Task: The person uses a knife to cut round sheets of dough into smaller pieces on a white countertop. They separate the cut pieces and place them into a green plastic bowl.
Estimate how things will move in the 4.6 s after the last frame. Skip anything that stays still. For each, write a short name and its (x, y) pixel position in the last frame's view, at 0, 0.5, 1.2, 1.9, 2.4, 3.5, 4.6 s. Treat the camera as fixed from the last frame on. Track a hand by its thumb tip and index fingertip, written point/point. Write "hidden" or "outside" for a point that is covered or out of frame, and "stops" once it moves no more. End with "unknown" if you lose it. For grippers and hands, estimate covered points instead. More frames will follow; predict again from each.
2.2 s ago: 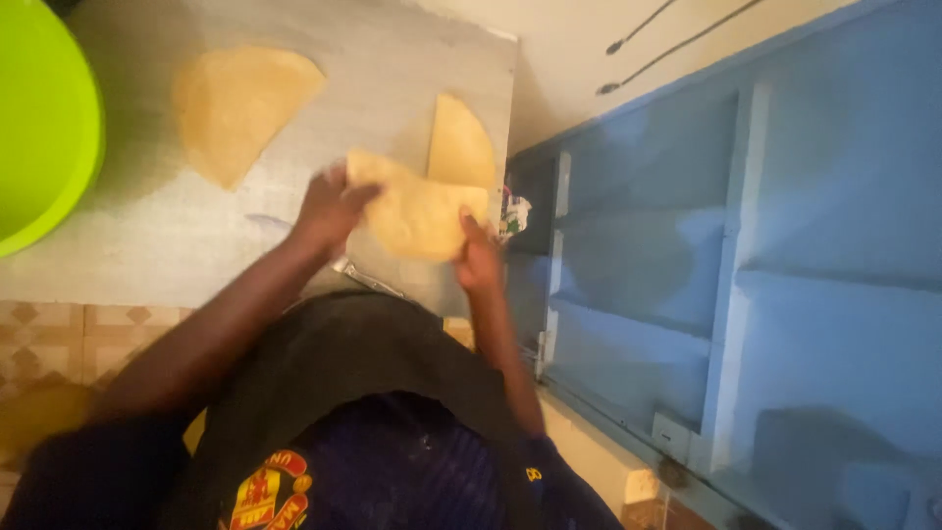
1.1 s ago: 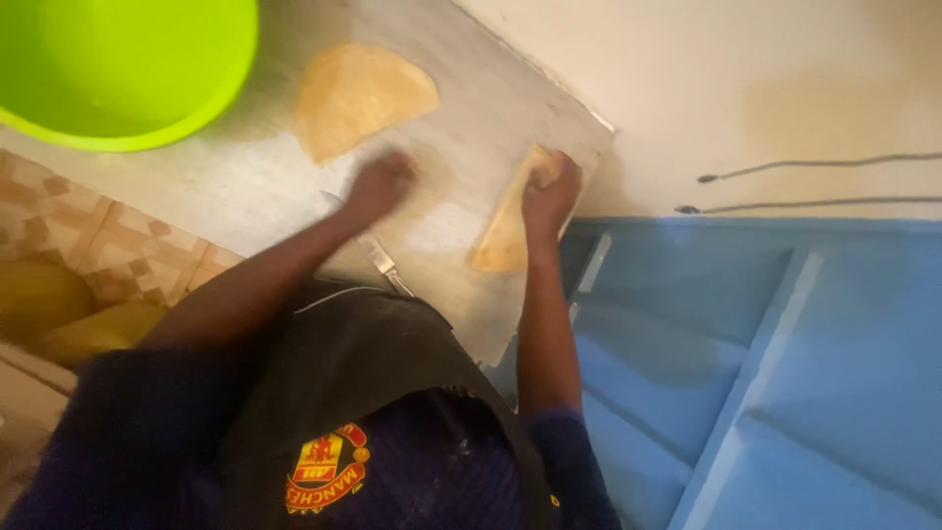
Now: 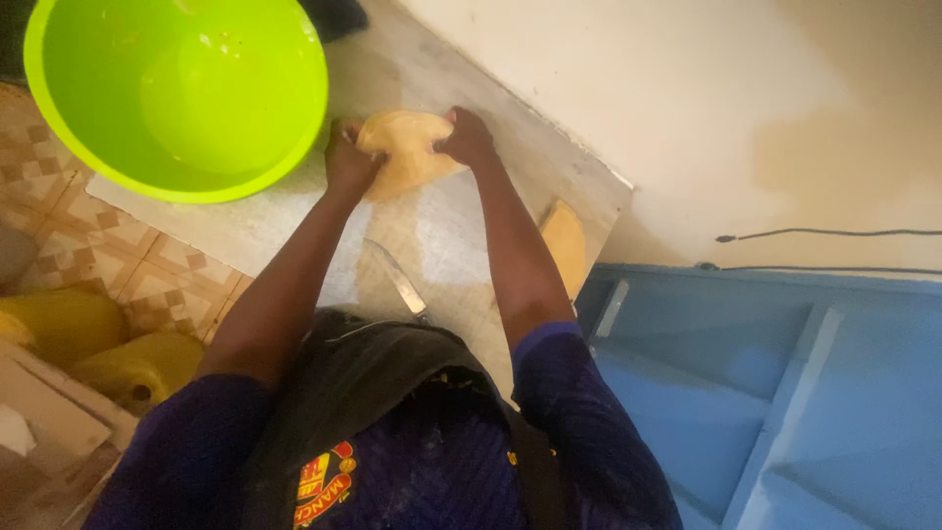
half-round dough piece: (406, 149) (502, 200) (550, 267) (570, 266) (566, 272) (544, 266) (544, 266)
left hand: (390, 158)/(365, 136) (494, 203)/(529, 181) (558, 241)/(581, 226) (580, 238)/(593, 228) (594, 232)/(610, 231) (423, 270)/(426, 267) (212, 259)/(219, 257)
right hand: (433, 150)/(446, 122) (488, 224)/(491, 193) (562, 295)/(562, 296) (580, 299)/(584, 305) (558, 306)/(560, 315) (548, 251)/(583, 230) (406, 318)/(427, 290)

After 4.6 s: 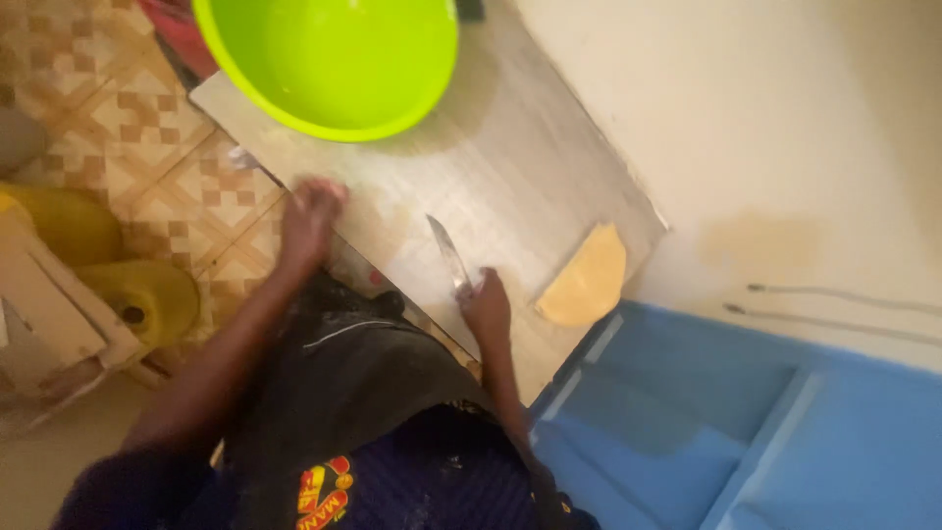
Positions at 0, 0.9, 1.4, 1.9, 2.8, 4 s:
metal kitchen knife: (455, 265) (462, 178) (496, 209) (496, 247) stops
green plastic bowl: (330, 41) (139, 73) (306, 141) (352, 145) stops
left hand: (337, 188)/(336, 189) (22, 130)/outside (226, 223)/(210, 206) (164, 224)/(171, 224) (343, 309)/(346, 291) (306, 294)/(309, 289)
right hand: (458, 292)/(481, 271) (450, 205)/(458, 201) (481, 244)/(488, 237) (580, 228)/(590, 238) (610, 283)/(614, 293) (603, 264)/(605, 271)

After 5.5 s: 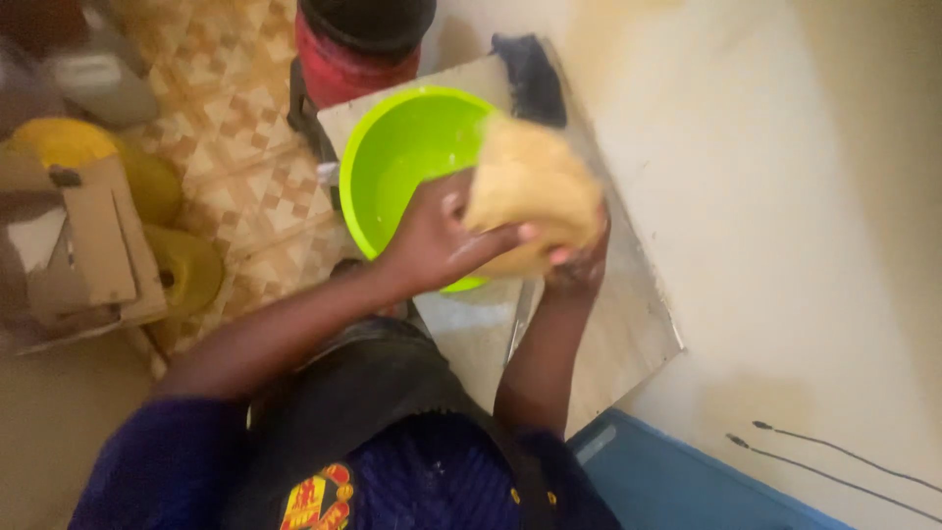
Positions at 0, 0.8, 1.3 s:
half-round dough piece: (533, 191) (450, 204) (442, 196)
left hand: (520, 239)/(511, 208) (430, 147)/(434, 153) (422, 162)/(394, 169)
right hand: (512, 235)/(531, 178) (466, 212)/(473, 205) (461, 236)/(466, 233)

